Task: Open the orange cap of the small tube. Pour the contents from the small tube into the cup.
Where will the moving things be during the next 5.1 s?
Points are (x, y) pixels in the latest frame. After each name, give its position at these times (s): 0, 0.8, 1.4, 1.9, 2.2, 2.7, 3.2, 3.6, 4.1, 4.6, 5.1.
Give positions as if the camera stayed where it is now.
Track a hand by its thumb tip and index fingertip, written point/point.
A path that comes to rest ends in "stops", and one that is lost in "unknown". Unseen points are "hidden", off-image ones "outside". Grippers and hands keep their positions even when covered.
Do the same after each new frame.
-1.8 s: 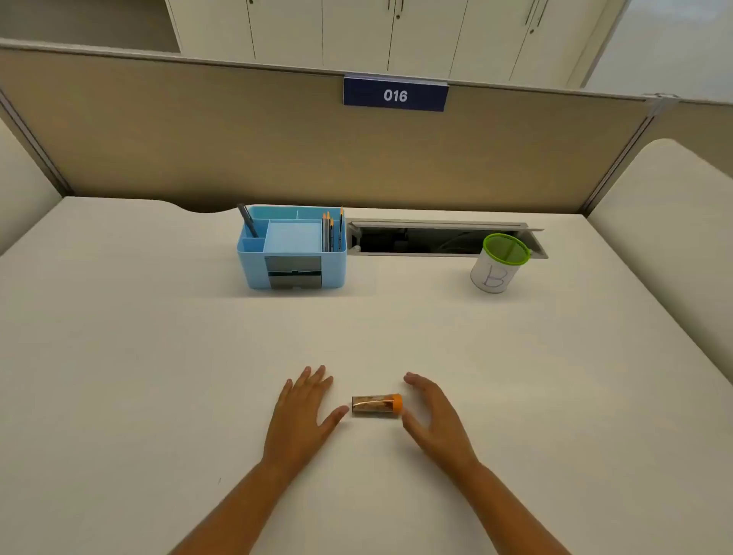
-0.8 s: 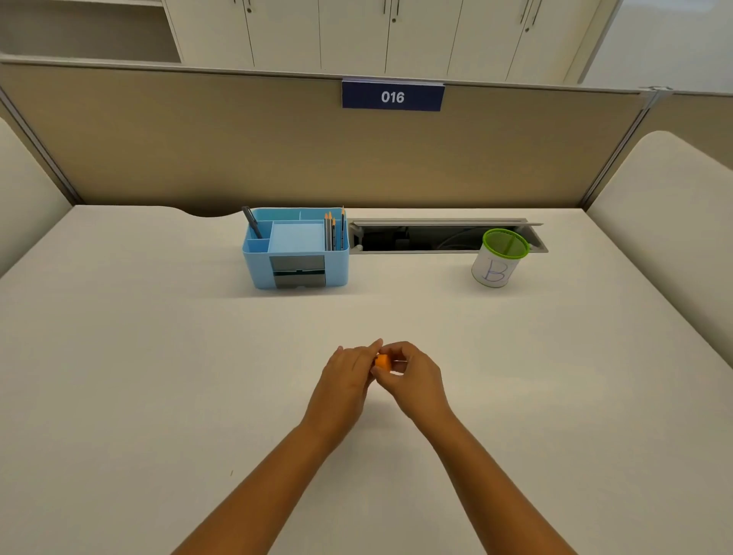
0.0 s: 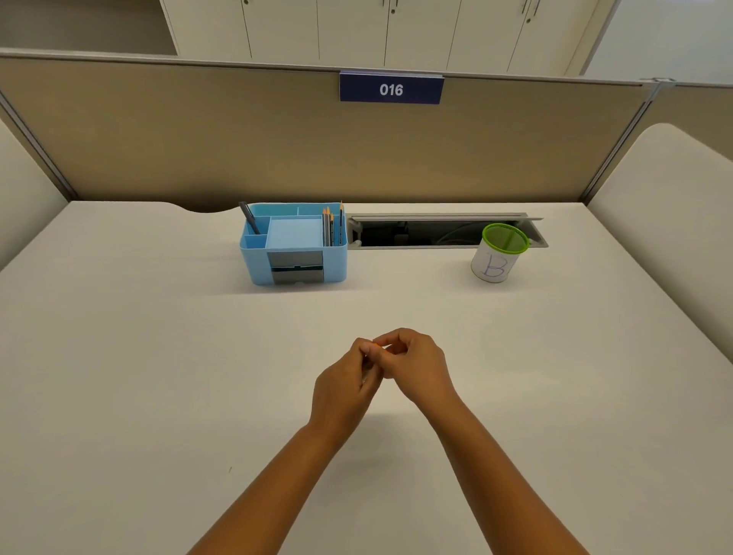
small clear tube: (368, 366) (370, 377) (361, 381) (358, 381) (355, 377) (359, 382) (355, 384) (353, 384) (343, 377) (352, 374) (361, 351)
orange tube cap: hidden hidden hidden hidden hidden hidden (365, 365) (376, 355) (385, 387) (388, 393) (388, 394)
left hand: (378, 357)/(378, 361) (381, 369)/(371, 375) (378, 374)/(368, 381) (375, 372)/(363, 377) (379, 376)/(368, 378) (382, 378)/(370, 382) (378, 375)/(374, 383) (382, 382)/(356, 394) (365, 375)/(349, 377) (373, 375)/(358, 375) (382, 350)/(377, 336)
right hand: (363, 338)/(370, 341) (365, 352)/(380, 365) (360, 356)/(374, 374) (358, 359)/(368, 368) (355, 359)/(366, 363) (354, 362)/(360, 362) (350, 364)/(357, 366) (375, 336)/(373, 338) (368, 391)/(380, 379) (376, 400)/(387, 382) (388, 361)/(368, 366)

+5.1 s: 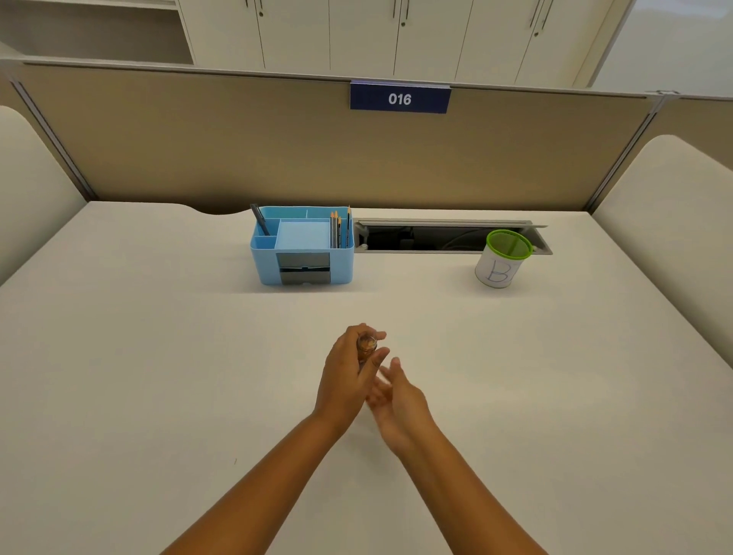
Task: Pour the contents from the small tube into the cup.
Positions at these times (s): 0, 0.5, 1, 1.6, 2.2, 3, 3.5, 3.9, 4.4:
small clear tube: (365, 348) (380, 355) (456, 294) (523, 253) (525, 247) (529, 239) (530, 228) (526, 226) (521, 230)
left hand: (386, 347)/(382, 334) (397, 350)/(387, 331) (362, 408)/(349, 370) (361, 407)/(349, 379) (360, 406)/(348, 378) (361, 406)/(349, 379) (360, 406)/(349, 377) (360, 406)/(348, 378) (355, 400)/(347, 379)
right hand: (392, 360)/(371, 365) (374, 354)/(358, 354) (463, 283)/(450, 291) (539, 255)/(529, 254) (532, 246)/(547, 250) (535, 236)/(549, 235) (528, 229)/(542, 225) (525, 224)/(538, 221) (527, 228)/(529, 222)

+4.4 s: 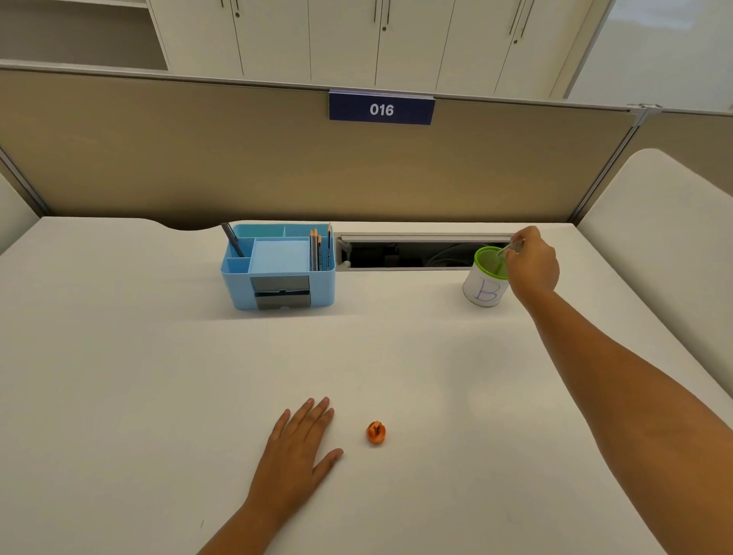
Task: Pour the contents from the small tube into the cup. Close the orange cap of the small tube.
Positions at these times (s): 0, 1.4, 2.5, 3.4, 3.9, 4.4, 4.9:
small clear tube: (511, 251) (418, 333) (373, 408) (369, 407) (362, 418) (368, 410) (360, 425)
orange tube cap: (376, 433) (376, 433) (349, 411) (351, 378) (352, 389) (342, 402) (332, 425)
left hand: (337, 443)/(329, 416) (373, 452)/(346, 417) (355, 417)/(348, 385) (356, 385)/(358, 366) (360, 391)/(360, 375) (346, 401)/(344, 387) (332, 429)/(330, 421)
right hand: (516, 248)/(518, 241) (432, 332)/(438, 328) (382, 406)/(391, 396) (385, 402)/(352, 415) (372, 417)/(347, 437) (390, 392)/(378, 405) (388, 412)/(377, 422)

